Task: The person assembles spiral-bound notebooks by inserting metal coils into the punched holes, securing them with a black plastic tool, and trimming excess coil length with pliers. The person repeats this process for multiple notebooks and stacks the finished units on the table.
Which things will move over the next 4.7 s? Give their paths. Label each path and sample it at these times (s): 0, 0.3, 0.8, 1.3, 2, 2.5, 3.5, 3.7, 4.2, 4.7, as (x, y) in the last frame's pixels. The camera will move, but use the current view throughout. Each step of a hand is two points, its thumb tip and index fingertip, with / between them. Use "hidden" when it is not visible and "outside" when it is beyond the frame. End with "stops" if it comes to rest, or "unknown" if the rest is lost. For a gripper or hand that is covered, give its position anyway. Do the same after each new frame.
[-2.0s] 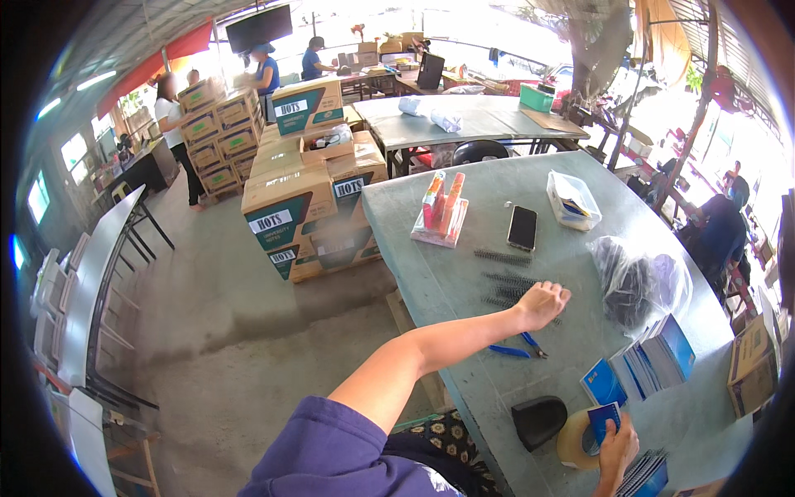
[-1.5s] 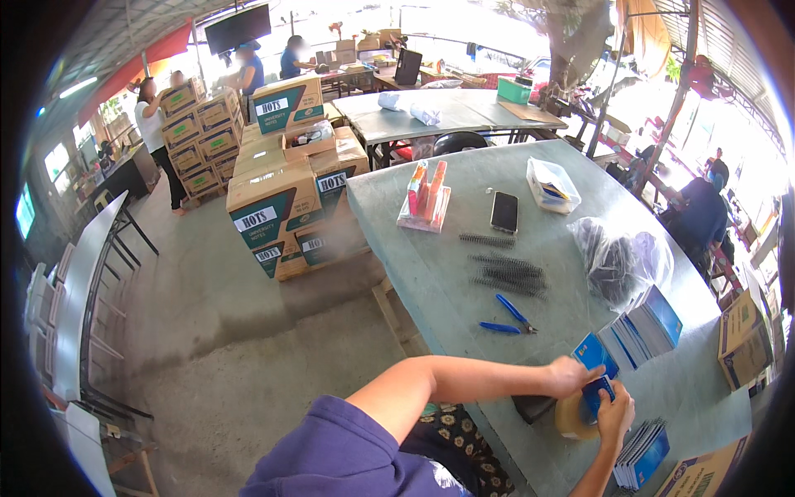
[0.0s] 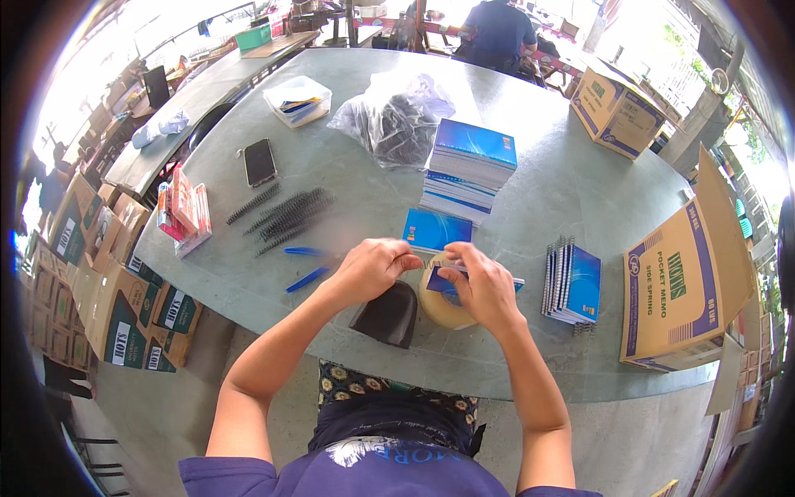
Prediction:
blue pocket notebook: (462, 278) (457, 272) (472, 268) (478, 278) (483, 280) (503, 289) (445, 271) (443, 273) (603, 286) (603, 279)
black rounded plastic tool: (386, 314) (386, 314) (411, 244) (433, 247) (457, 250) (477, 320) (382, 311) stops
black spiral coil: (420, 261) (432, 255) (440, 250) (457, 260) (476, 271) (463, 269) (436, 264) (435, 266) (611, 273) (585, 270)
left hand: (419, 271)/(414, 259) (432, 259)/(424, 244) (412, 259)/(418, 234) (426, 254)/(443, 235) (451, 255)/(468, 237) (471, 295)/(492, 277) (496, 302)/(497, 289) (493, 306)/(500, 297) (517, 270)/(520, 227) (576, 305)/(595, 297)
right hand: (445, 268)/(452, 256) (458, 277)/(468, 262) (480, 276)/(480, 265) (479, 284)/(479, 269) (470, 294)/(470, 276) (469, 300)/(466, 278) (479, 302)/(477, 290) (482, 304)/(480, 291) (629, 304)/(632, 289) (624, 296)/(614, 289)

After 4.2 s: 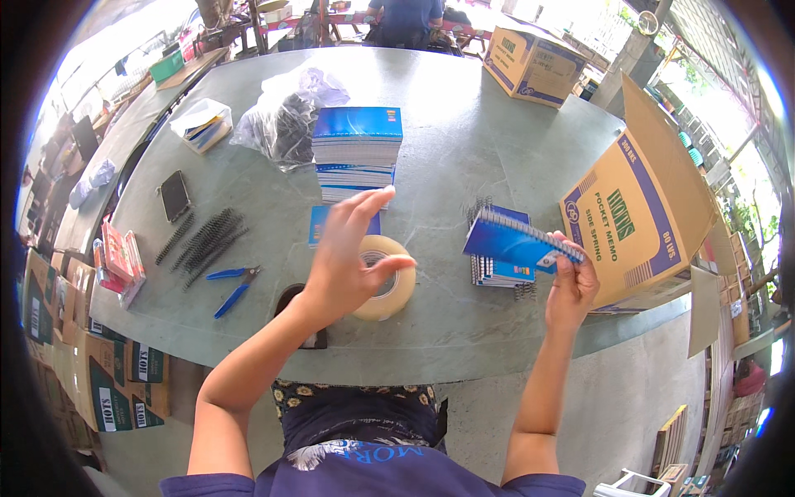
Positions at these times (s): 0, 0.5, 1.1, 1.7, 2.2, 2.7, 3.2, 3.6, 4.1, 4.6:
blue pocket notebook: (519, 245) (522, 236) (511, 238) (502, 241) stops
blue pocket notebook: (333, 224) (333, 224) (333, 224) (343, 225) (350, 240) (346, 256) (337, 260) (353, 267) (346, 266) (328, 270)
black spiral coil: (527, 229) (498, 231) (490, 238) stops
black spiral coil: hidden hidden hidden hidden hidden (210, 247) (204, 232) (318, 257) (285, 276) (307, 259)
left hand: (409, 251)/(399, 204) (504, 269)/(522, 257) (486, 252)/(485, 239) (322, 254)/(323, 239) (329, 279)/(335, 266) (225, 257)/(217, 252) (219, 240)/(221, 221) (314, 265)/(315, 245) (324, 262)/(317, 254) (306, 266)/(299, 258)
right hand: (560, 257)/(561, 240) (561, 247)/(550, 241) (528, 238)/(532, 223) (520, 229)/(525, 206) (384, 241)/(388, 227) (366, 263)/(369, 244) (334, 256)/(333, 243) (341, 263)/(347, 252) (337, 262)/(337, 248) (326, 260)/(329, 247)

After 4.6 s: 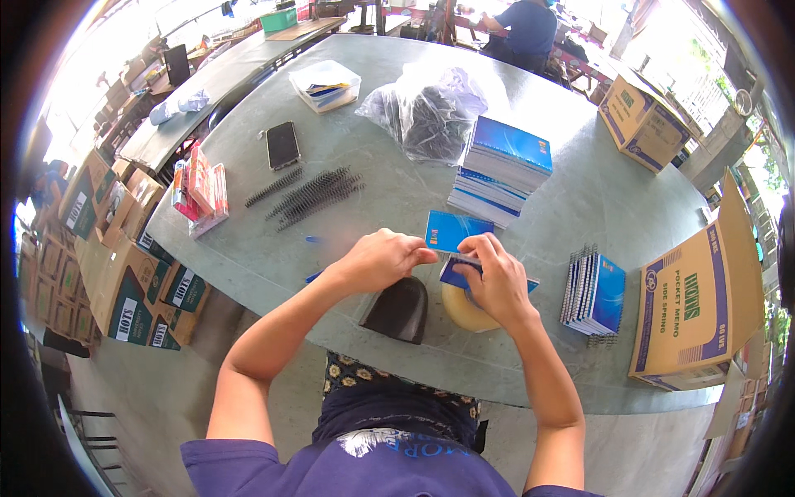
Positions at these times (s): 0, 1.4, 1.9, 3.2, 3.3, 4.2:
blue pocket notebook: (472, 276) (486, 272) (499, 276) (510, 290) (499, 286) (463, 275)
black rounded plastic tool: (397, 311) (445, 249) (477, 257) (379, 310) stops
black spiral coil: (435, 255) (465, 256) hidden hidden hidden (452, 264)
left hand: (433, 262)/(426, 251) (435, 235)/(444, 211) (484, 227)/(491, 204) (490, 294)/(483, 277) (489, 297)/(485, 271) (508, 299)/(518, 288)
right hand: (457, 262)/(462, 251) (491, 276)/(493, 264) (498, 273)/(502, 259) (502, 277)/(505, 275) (495, 283)/(497, 283) (495, 292)/(493, 286)

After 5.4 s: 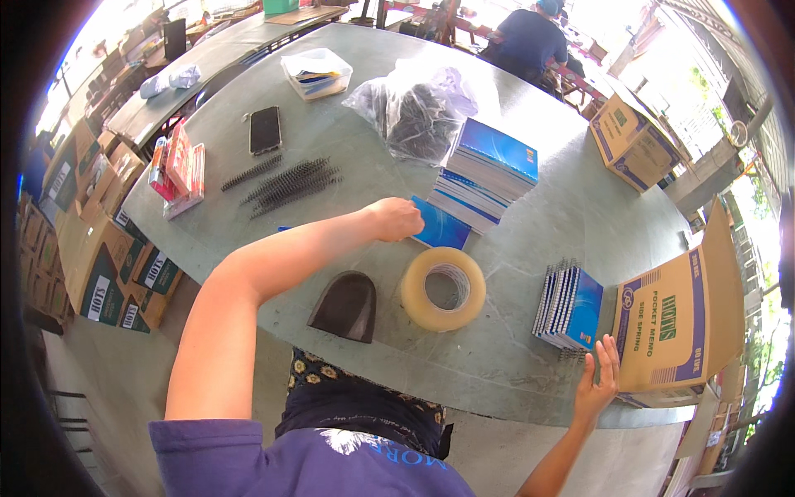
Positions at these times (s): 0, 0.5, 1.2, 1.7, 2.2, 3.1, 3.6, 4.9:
blue pocket notebook: (439, 225) (424, 223) (464, 226) (468, 267) (432, 271) (442, 272) (438, 271) (453, 271)
black rounded plastic tool: (345, 307) (345, 307) (345, 307) (345, 307) (345, 307) (345, 307) (345, 307) (363, 323)
black spiral coil: hidden hidden hidden (302, 191) (324, 205) (390, 245) (407, 251) (384, 230)
left hand: (399, 236)/(402, 229) (394, 231)/(399, 223) (437, 255)/(441, 243) (312, 201)/(312, 200) (370, 239)/(373, 220) (400, 259)/(400, 242) (410, 250)/(400, 268) (362, 308)/(368, 280)
right hand: (591, 356)/(599, 343) (533, 330)/(537, 317) (508, 264)/(513, 250) (478, 274)/(485, 258) (437, 269)/(447, 247) (446, 269)/(441, 251) (438, 261)/(437, 251) (466, 277)/(470, 261)

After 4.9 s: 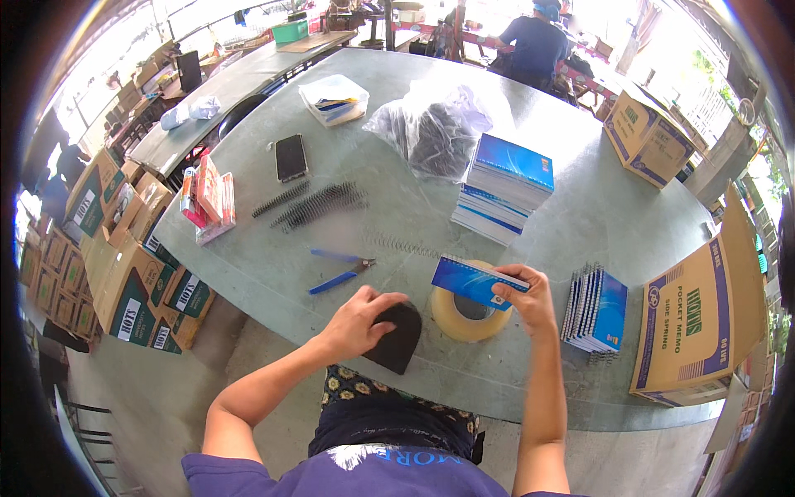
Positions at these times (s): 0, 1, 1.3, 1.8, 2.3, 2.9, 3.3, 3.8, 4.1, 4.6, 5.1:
blue pocket notebook: (478, 283) (489, 294) (494, 301) (490, 293) (465, 281) (500, 299) (464, 276) (463, 278) (461, 282) (490, 306) (475, 301)
black rounded plastic tool: (394, 337) (462, 314) (484, 284) (467, 310) (436, 352) (385, 311) stops
black spiral coil: (410, 248) (426, 252) (427, 247) (429, 240) (459, 268) (492, 282) (467, 266) (466, 271) (462, 275) (483, 279) (462, 273)
left hand: (393, 323)/(398, 296) (466, 290)/(480, 276) (478, 267)/(490, 247) (468, 289)/(481, 273) (450, 331)/(462, 315) (488, 296)/(496, 277) (515, 313)/(523, 304) (514, 310)/(524, 307) (507, 313)/(517, 310) (500, 292)/(516, 286) (517, 310)/(525, 299)
right hand: (491, 289)/(494, 273) (477, 303)/(476, 283) (470, 308)/(468, 290) (478, 298)/(476, 280) (477, 299)/(475, 279) (504, 307)/(506, 296) (504, 310)/(507, 302) (506, 311)/(508, 301) (504, 315)/(507, 304) (512, 305)/(514, 295) (509, 312)/(514, 302)

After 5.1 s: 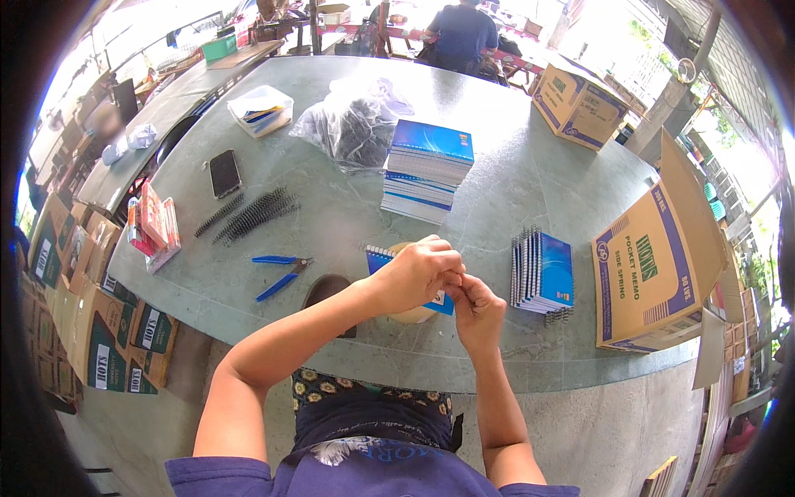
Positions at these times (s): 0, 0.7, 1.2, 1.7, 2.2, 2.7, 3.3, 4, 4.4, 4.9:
blue pocket notebook: (410, 278) (575, 247) (553, 263) stops
blue pocket notebook: (432, 140) (432, 140) (432, 140) (433, 141) (408, 258) (402, 269) (399, 260) (393, 263) (395, 268) (404, 271)
blue-handled pliers: (283, 271) (283, 271) (283, 271) (283, 271) (283, 271) (283, 271) (283, 271) (283, 271) (283, 271) (259, 240)
black spiral coil: (394, 255) (599, 259) (570, 267) hidden hidden hidden hidden hidden hidden hidden
black spiral coil: hidden hidden hidden hidden (269, 217) (295, 230) (341, 250) (364, 254) (347, 256) (348, 236)
left hand: (454, 281)/(460, 269) (454, 479)/(478, 465) outside (347, 446)/(362, 422) (269, 228)/(264, 223) (304, 227)/(312, 230) (356, 256)/(358, 253) (360, 262)/(360, 247) (279, 266)/(281, 246) (259, 257)/(259, 240)
right hand: (449, 285)/(452, 275) (588, 259)/(586, 242) (571, 275)/(578, 264) (425, 163)/(419, 147) (434, 251)/(431, 243) (407, 261)/(406, 255) (396, 256)/(393, 248) (391, 257)/(387, 246) (383, 255)/(388, 246) (381, 254)/(390, 247)

